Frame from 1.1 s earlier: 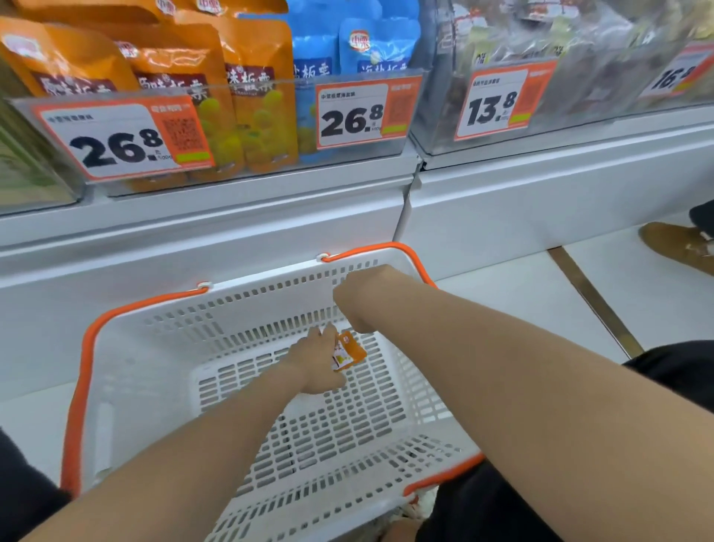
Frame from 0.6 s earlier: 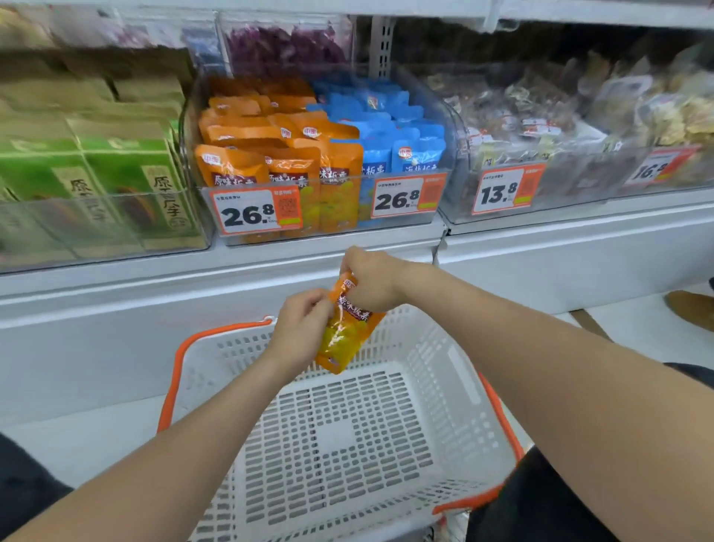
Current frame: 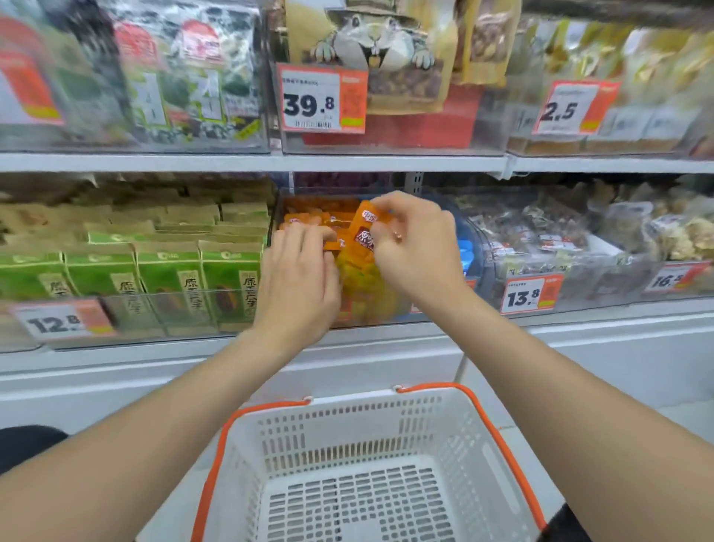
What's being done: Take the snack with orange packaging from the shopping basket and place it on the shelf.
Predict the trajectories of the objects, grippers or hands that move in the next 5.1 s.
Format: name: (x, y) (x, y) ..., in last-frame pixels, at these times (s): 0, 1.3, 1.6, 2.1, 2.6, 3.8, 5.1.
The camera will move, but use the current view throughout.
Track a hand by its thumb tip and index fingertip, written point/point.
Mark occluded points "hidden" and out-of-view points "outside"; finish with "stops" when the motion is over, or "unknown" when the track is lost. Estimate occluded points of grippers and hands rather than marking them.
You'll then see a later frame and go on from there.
orange snack pouch: (363, 255) (369, 206) (371, 190) (352, 201) (349, 223) hidden hidden
left hand: (325, 256)/(329, 245) (323, 242)/(316, 254) (338, 237)/(327, 235) (343, 239)/(332, 253) (342, 240)/(330, 239) (342, 233)/(338, 227) (360, 249)/(349, 236)
right hand: (380, 227)/(366, 211) (393, 187)/(379, 180) (396, 181)/(385, 178) (378, 190)/(370, 193) (363, 211)/(344, 202) (374, 219)/(367, 213) (375, 240)/(371, 223)

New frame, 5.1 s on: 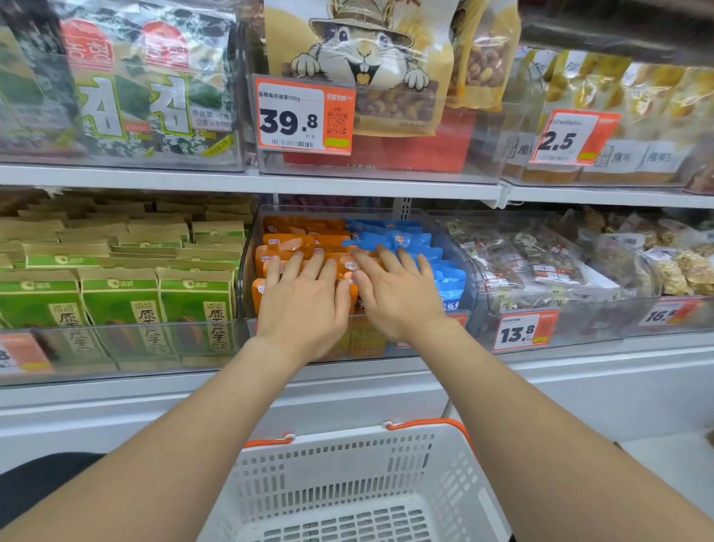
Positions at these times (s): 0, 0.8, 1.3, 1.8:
left hand: (342, 281)/(332, 263) (218, 247)/(239, 242) (117, 240)/(109, 231) (121, 237)/(116, 256)
right hand: (360, 269)/(356, 249) (256, 272)/(253, 261) (134, 243)/(157, 221) (139, 243)/(157, 236)

